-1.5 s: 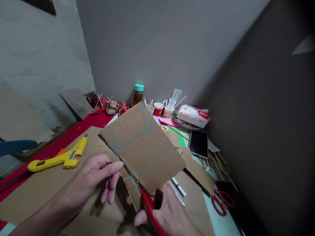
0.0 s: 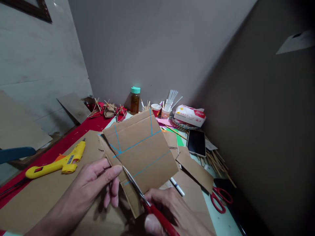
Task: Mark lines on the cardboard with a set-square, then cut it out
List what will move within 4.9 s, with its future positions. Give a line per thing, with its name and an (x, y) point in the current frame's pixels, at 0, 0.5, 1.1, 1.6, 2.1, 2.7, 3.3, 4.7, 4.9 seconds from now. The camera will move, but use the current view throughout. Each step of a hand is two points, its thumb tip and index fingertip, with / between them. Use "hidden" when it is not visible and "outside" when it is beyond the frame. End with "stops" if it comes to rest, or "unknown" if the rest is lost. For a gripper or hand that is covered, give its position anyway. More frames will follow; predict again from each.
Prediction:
cardboard piece with blue lines: (140, 156) (141, 157) (146, 159) (145, 162) (145, 161) (143, 162) (141, 163) (141, 168) (141, 168)
large red-handled scissors: (147, 204) (145, 202) (149, 204) (150, 198) (153, 212) (152, 212) (147, 210) (172, 201) (180, 190)
narrow cardboard strip: hidden hidden hidden hidden hidden hidden hidden (151, 221) outside
left hand: (126, 166)/(114, 191) (129, 166)/(117, 191) (134, 168)/(120, 192) (139, 171)/(124, 190) (138, 180)/(124, 209) (137, 179)/(122, 205) (140, 179)/(123, 204) outside outside
right hand: (135, 229)/(147, 219) (129, 220)/(143, 215) (136, 220)/(149, 222) (141, 203)/(152, 215) (141, 228)/(158, 233) (137, 223)/(159, 233) (135, 213)/(153, 227) (165, 231)/(153, 220) (166, 216)/(159, 192)

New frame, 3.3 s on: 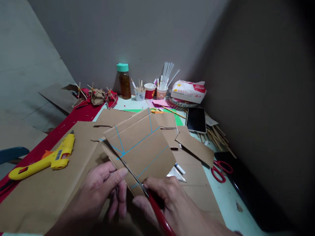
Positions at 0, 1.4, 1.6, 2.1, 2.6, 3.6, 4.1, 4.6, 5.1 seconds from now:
cardboard piece with blue lines: (138, 148) (140, 153) (140, 153) (140, 153) (140, 153) (143, 157) (127, 164) (93, 178) (98, 198)
large red-handled scissors: (148, 194) (173, 187) (182, 176) (224, 229) outside (185, 146) (189, 144) stops
narrow cardboard strip: hidden (152, 206) (160, 219) outside hidden hidden hidden hidden hidden
white marker with blue tip: (180, 168) (180, 168) (180, 168) (180, 168) (180, 168) (180, 168) (180, 161) (173, 159) (227, 167)
left hand: (136, 167)/(122, 191) outside/(149, 221) outside outside (121, 137)/(113, 133) (125, 144)/(116, 138) unknown
right hand: (135, 199)/(155, 208) (165, 223)/(152, 207) (166, 209)/(157, 178) outside/(189, 230) outside (186, 153)/(187, 146) (175, 162)/(176, 159) (179, 161)/(178, 162) (223, 130)/(213, 140)

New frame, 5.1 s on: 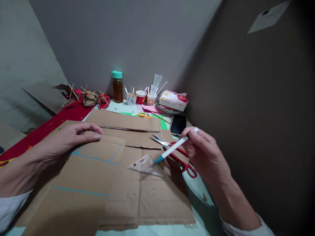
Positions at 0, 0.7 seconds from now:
cardboard piece with blue lines: (81, 184) (109, 175)
white marker with blue tip: (173, 147) (150, 159)
left hand: (106, 135)/(100, 135) (116, 138)/(119, 133)
right hand: (187, 130)/(182, 138) (149, 175)/(149, 167)

